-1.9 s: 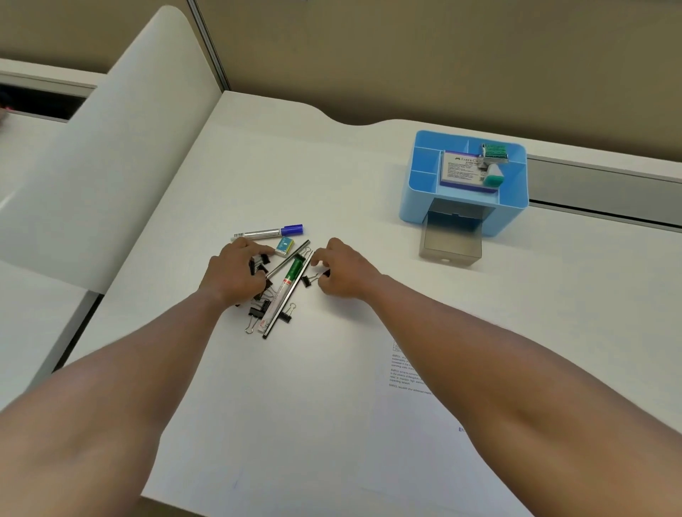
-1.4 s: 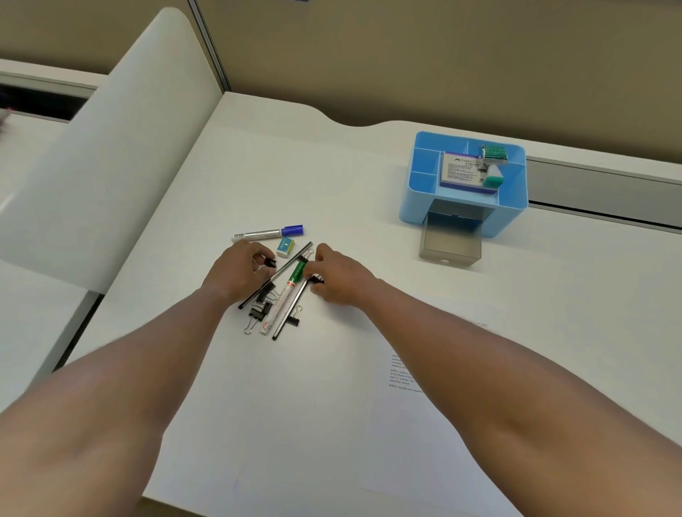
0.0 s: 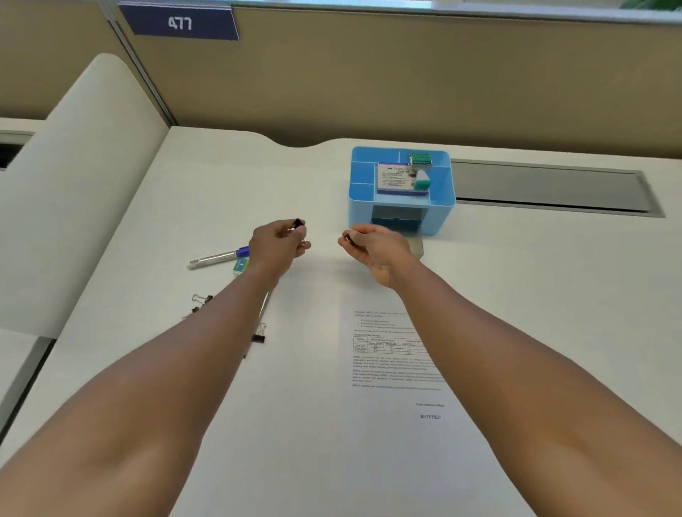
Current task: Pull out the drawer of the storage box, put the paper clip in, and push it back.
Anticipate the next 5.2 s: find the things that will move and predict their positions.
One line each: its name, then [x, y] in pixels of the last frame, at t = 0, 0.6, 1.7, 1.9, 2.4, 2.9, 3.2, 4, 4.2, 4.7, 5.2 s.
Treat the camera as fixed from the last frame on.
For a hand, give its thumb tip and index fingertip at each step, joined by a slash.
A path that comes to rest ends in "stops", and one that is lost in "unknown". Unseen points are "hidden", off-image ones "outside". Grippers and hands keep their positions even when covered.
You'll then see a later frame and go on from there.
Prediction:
black binder clip: [298, 224] [384, 229] hidden hidden hidden hidden hidden hidden hidden hidden hidden
black binder clip: [347, 237] [408, 233] hidden hidden hidden hidden hidden hidden hidden hidden hidden
black binder clip: [259, 338] [259, 338] [259, 338] [259, 338] [259, 336] [274, 329] [285, 318] hidden hidden hidden [386, 239]
black binder clip: hidden hidden hidden hidden [226, 308] [228, 310] [232, 311] [235, 295] [229, 286] [302, 247] [366, 230]
left hand: [301, 230]/[304, 226] [386, 233]/[391, 235] [297, 260]/[301, 249] [258, 272]/[260, 262] [217, 316]/[227, 302] [217, 315]/[231, 298] [230, 314]/[232, 303] [234, 299]/[237, 296] [242, 284]/[241, 281] [301, 254]/[303, 253] [363, 234]/[364, 235]
right hand: [350, 236]/[352, 229] [412, 238]/[412, 225] [352, 249]/[354, 241] [320, 274]/[310, 268] [266, 335]/[257, 329] [277, 332]/[272, 328] [289, 315]/[291, 314] [303, 311]/[297, 310] [306, 305]/[300, 306] [323, 254]/[331, 254] [390, 221]/[399, 221]

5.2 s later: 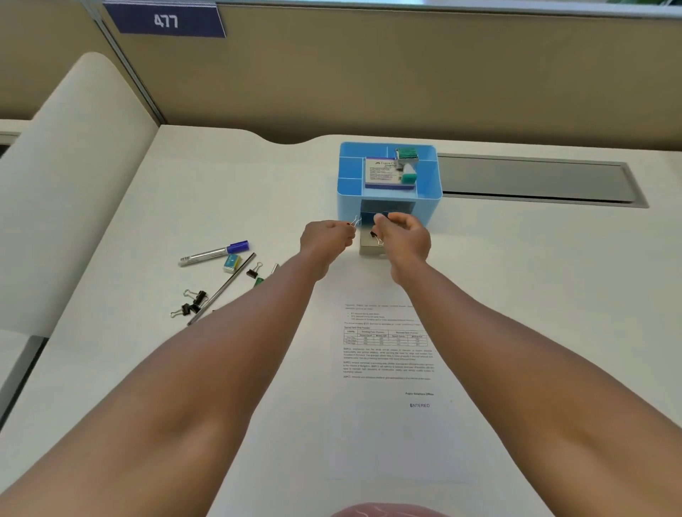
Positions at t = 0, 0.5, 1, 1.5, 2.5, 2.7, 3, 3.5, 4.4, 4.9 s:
black binder clip: hidden hidden hidden [216, 316] [234, 296] [240, 290] [240, 288] [279, 268] [354, 229] hidden
left hand: [351, 228]/[352, 229] [366, 228]/[366, 222] [276, 248]/[279, 240] [225, 284]/[234, 273] [231, 305]/[237, 291] [241, 294]/[246, 282] [237, 291]/[245, 279] [244, 272]/[252, 264] [357, 234]/[356, 233] [352, 235]/[357, 224]
right hand: [378, 215]/[386, 214] [407, 224]/[408, 217] [339, 238]/[343, 229] [292, 269]/[282, 263] [288, 274]/[275, 258] [298, 268]/[289, 258] [309, 272]/[303, 274] [309, 274]/[312, 276] [382, 219]/[383, 216] [392, 230]/[403, 217]

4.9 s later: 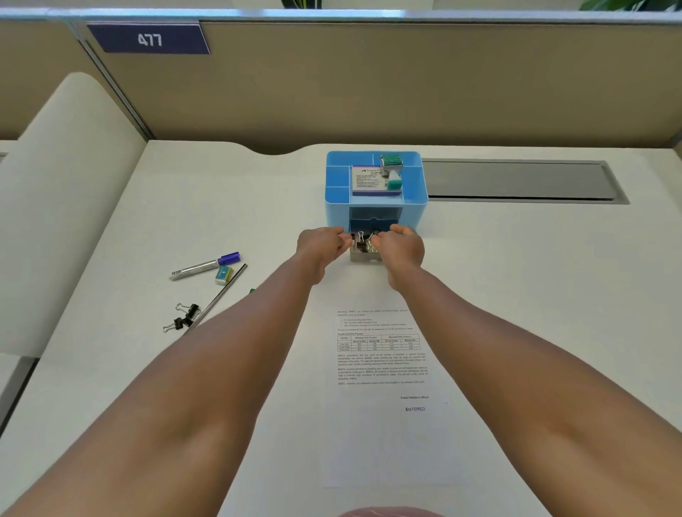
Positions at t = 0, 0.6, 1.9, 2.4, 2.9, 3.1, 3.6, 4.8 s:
black binder clip: [178, 323] hidden [172, 323] [178, 322] [171, 315] [171, 302] [264, 261] [354, 235]
black binder clip: hidden hidden [213, 337] [221, 320] [229, 303] [247, 290] [292, 259] [377, 245]
left hand: [341, 243]/[346, 232] [253, 261]/[253, 254] [191, 328]/[179, 316] [191, 325]/[185, 315] [183, 321]/[180, 311] [184, 306]/[181, 297] [266, 266]/[269, 260] [350, 232]/[352, 229]
right hand: [380, 236]/[391, 223] [312, 251]/[316, 241] [216, 339]/[207, 333] [224, 335]/[216, 324] [225, 310]/[220, 312] [241, 298]/[236, 291] [285, 269]/[283, 263] [389, 223]/[378, 231]

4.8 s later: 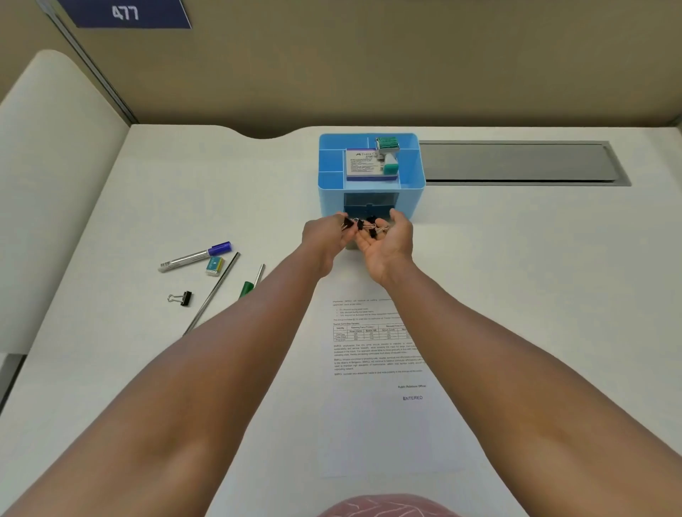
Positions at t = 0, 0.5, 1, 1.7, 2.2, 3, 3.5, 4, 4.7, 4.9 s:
translucent gray drawer: [360, 237] [360, 237] [370, 232] [366, 219] [366, 214] [360, 213] [362, 211] hidden hidden hidden
translucent gray drawer: [371, 199] [371, 199] [371, 199] [371, 199] [371, 199] [371, 199] [370, 202] [373, 218] stops
left hand: [345, 219]/[346, 216] [337, 226]/[340, 214] [327, 191]/[310, 196] [327, 183]/[315, 188] [332, 189]/[317, 194] [323, 179]/[308, 187] [328, 186]/[317, 189] [326, 191]/[315, 196] [320, 201]/[312, 202] [318, 202]/[310, 202]
right hand: [385, 210]/[373, 217] [398, 223]/[389, 221] [396, 240]/[390, 238] [393, 222]/[389, 220] [386, 209]/[390, 209] [372, 208]/[364, 209] [364, 214]/[359, 214] [364, 237]/[359, 235] [360, 237]/[355, 237] [358, 237]/[352, 237]

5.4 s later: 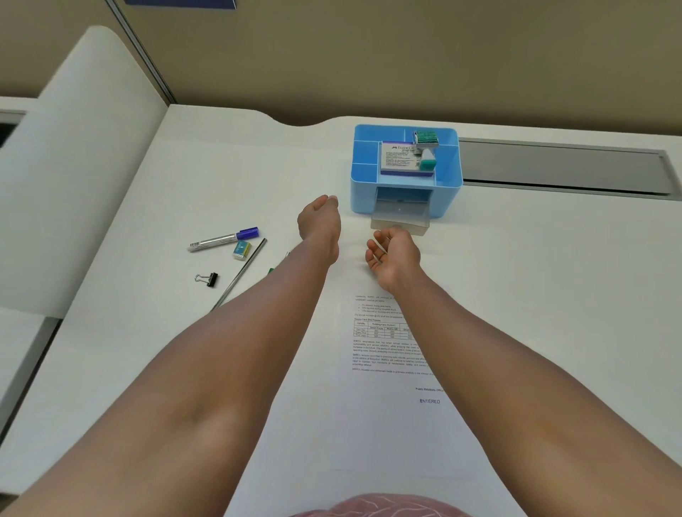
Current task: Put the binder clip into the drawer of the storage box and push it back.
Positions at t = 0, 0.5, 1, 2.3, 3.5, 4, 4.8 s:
black binder clip: [212, 279] [212, 279] [212, 279] [195, 258] [351, 183] [384, 171] [397, 216]
black binder clip: hidden hidden [213, 323] [220, 320] [369, 189] [407, 177] [419, 221]
left hand: [334, 200]/[327, 197] [281, 200]/[281, 195] [207, 261]/[208, 249] [198, 265]/[192, 253] [353, 192]/[347, 180] [385, 180]/[382, 164] [361, 184]/[346, 179]
right hand: [380, 235]/[375, 233] [357, 253]/[353, 251] [259, 270]/[254, 269] [228, 319]/[221, 316] [370, 186]/[373, 184] [412, 168]/[415, 169] [442, 207]/[448, 214]

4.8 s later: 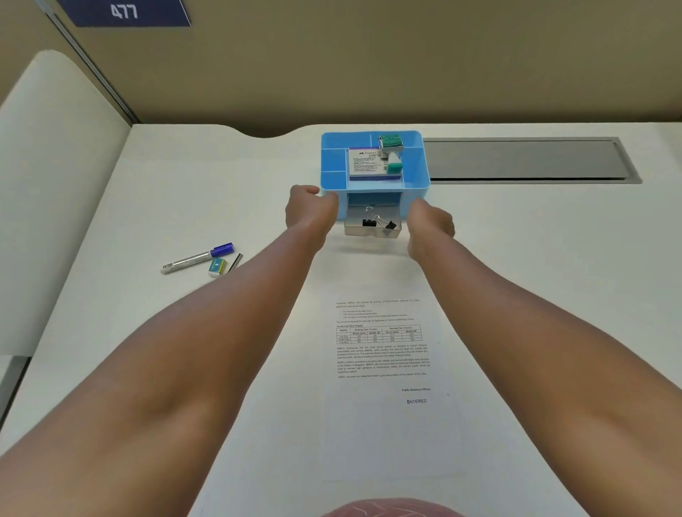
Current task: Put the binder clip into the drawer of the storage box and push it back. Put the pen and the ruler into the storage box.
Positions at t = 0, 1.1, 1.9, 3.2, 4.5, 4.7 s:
translucent gray drawer: [373, 221] [373, 215] [373, 202] [371, 195] stops
left hand: [331, 192]/[316, 188] [327, 176]/[317, 181] [328, 183]/[316, 178] [324, 183]/[318, 173] [224, 277]/[230, 271] [231, 280]/[232, 280]
right hand: [411, 208]/[419, 214] [401, 213]/[400, 215] [404, 200]/[405, 195] [404, 198]/[400, 195] [268, 294]/[255, 279] [267, 291]/[264, 279]

